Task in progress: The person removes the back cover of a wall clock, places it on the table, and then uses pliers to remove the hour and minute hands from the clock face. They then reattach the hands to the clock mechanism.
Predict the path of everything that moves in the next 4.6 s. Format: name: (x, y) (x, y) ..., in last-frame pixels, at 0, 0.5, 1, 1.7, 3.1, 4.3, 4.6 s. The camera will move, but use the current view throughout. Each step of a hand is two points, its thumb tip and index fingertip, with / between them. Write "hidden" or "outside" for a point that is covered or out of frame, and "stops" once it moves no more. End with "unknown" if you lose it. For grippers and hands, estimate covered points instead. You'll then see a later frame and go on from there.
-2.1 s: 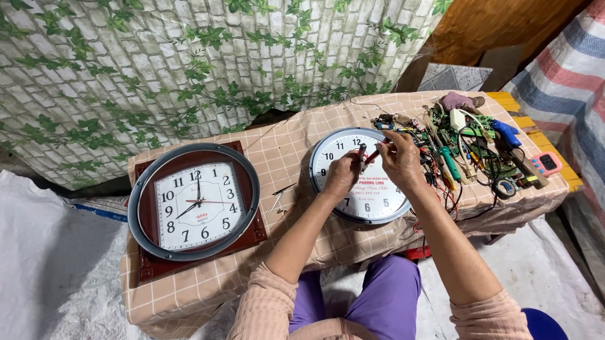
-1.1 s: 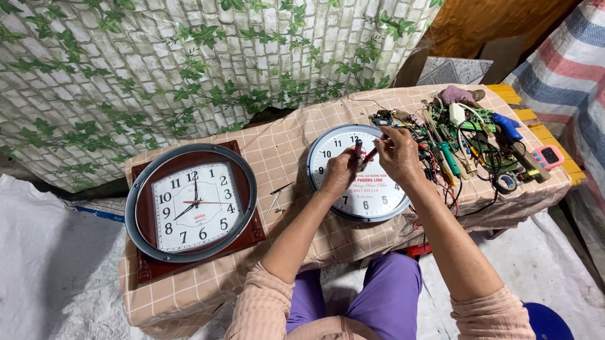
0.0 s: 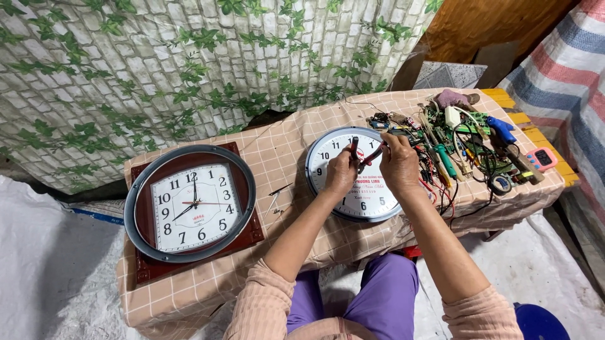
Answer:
left hand: (357, 161)/(356, 151) (362, 156)/(356, 137) (363, 153)/(360, 138) (365, 156)/(365, 144) (370, 173)/(365, 147) (365, 165)/(363, 131) (369, 163)/(367, 132)
right hand: (384, 149)/(381, 135) (386, 150)/(384, 141) (382, 154)/(383, 144) (380, 155)/(380, 146) (378, 164)/(365, 119) (360, 161)/(385, 134) (354, 155)/(387, 136)

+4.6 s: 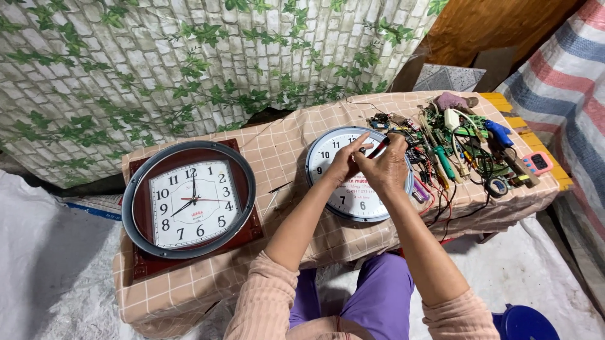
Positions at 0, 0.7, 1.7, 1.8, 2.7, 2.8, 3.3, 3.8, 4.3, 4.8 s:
left hand: (370, 163)/(369, 132) (380, 155)/(375, 156) (374, 161)/(358, 140) (375, 159)/(356, 140) (378, 164)/(362, 151) (381, 165)/(364, 152) (378, 164)/(364, 151) (379, 160)/(366, 145) (366, 166)/(371, 142) (379, 172)/(372, 143)
right hand: (356, 155)/(389, 137) (355, 157)/(385, 137) (353, 139)/(379, 144) (352, 139)/(380, 144) (379, 160)/(354, 128) (382, 159)/(356, 127) (390, 158)/(357, 127) (379, 166)/(361, 138) (374, 167)/(367, 120) (363, 165)/(370, 121)

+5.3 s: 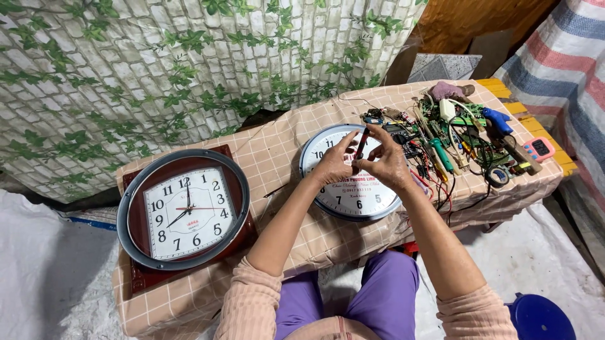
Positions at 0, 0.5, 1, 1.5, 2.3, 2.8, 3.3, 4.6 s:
left hand: (371, 167)/(355, 131) (355, 165)/(356, 140) (354, 161)/(362, 142) (347, 158)/(355, 152) (349, 151)/(353, 147) (351, 152)/(355, 145) (353, 154)/(354, 145) (360, 152)/(350, 140)
right hand: (355, 165)/(367, 124) (351, 159)/(370, 127) (355, 154)/(378, 126) (361, 146)/(377, 126) (374, 143)/(374, 138) (375, 145)/(377, 140) (371, 145)/(373, 141) (373, 148)/(377, 143)

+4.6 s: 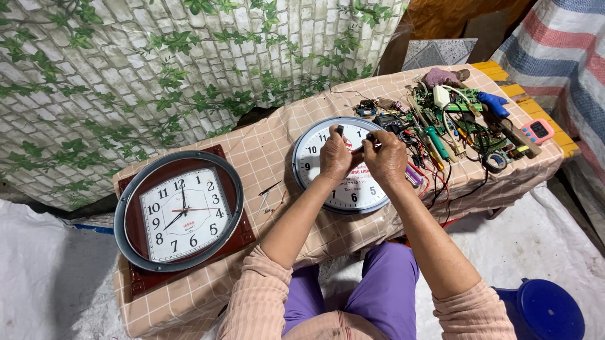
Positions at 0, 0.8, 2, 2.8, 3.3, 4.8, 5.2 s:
red and black pliers: (349, 149) (352, 160) (349, 235) (478, 178) (465, 146) stops
left hand: (352, 147)/(342, 136) (349, 158)/(344, 149) (353, 241)/(348, 220) (312, 223)/(305, 203) (318, 221)/(310, 200) (317, 228)/(307, 203) (319, 229)/(307, 204)
right hand: (366, 143)/(369, 138) (370, 157)/(372, 152) (352, 261)/(347, 246) (488, 188)/(478, 186) (473, 145)/(473, 145) (348, 167)/(345, 163) (350, 168)/(347, 165)

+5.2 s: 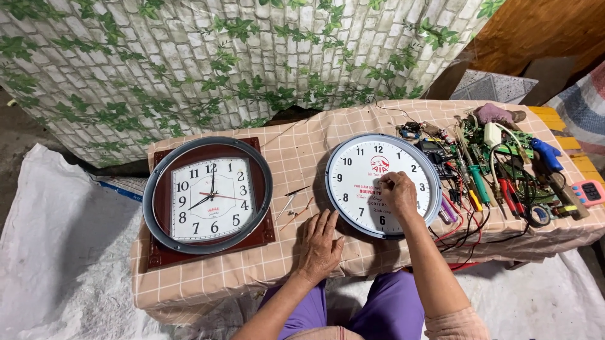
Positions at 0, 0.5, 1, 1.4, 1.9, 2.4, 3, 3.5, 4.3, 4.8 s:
short clock hour hand: (288, 203) (288, 203) (288, 203) (288, 203) (288, 203) hidden hidden hidden (356, 229) (377, 225)
long black clock minute hand: (296, 192) (296, 192) (296, 192) (296, 192) (296, 192) (296, 192) (303, 191) (309, 191) (352, 228) hidden
left hand: (342, 239)/(336, 211) (331, 236)/(332, 217) (317, 244)/(320, 231) (316, 243)/(309, 221) (306, 229)/(304, 210) (297, 197)/(299, 204) (291, 195)/(294, 199) (302, 192)/(303, 189) (356, 233)/(356, 230) (371, 222)/(368, 226)
right hand: (383, 184)/(381, 180) (384, 212)/(387, 201) (367, 266)/(364, 257) (352, 264)/(348, 256) (355, 265)/(349, 256) (354, 265)/(349, 258) (352, 265)/(349, 259) (353, 266)/(350, 260) (363, 223)/(362, 221) (385, 224)/(389, 215)

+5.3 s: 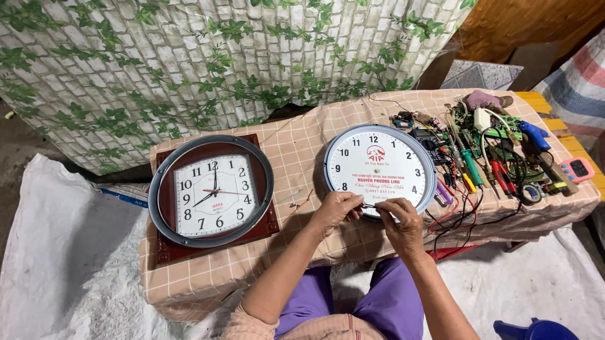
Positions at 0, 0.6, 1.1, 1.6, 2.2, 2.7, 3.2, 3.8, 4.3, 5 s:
short clock hour hand: (369, 206) (384, 180) (366, 202) (366, 211) (368, 209) (383, 177) (382, 174) (381, 174) (378, 173) (377, 170)
left hand: (364, 195)/(364, 206) (338, 215)/(335, 199) (358, 194)/(358, 190) (360, 203)/(358, 206) (361, 202)/(359, 207) (335, 209)/(337, 201) (331, 210)/(334, 204) (331, 211)/(334, 204) (370, 169)/(370, 166) (367, 166)/(368, 169)
right hand: (379, 209)/(375, 205) (391, 186)/(390, 183) (374, 205)/(373, 202) (373, 213)/(372, 209) (376, 211)/(372, 206) (389, 182)/(388, 177) (388, 182)/(384, 175) (388, 180)/(383, 175) (388, 183)/(384, 177) (381, 170)/(380, 169)

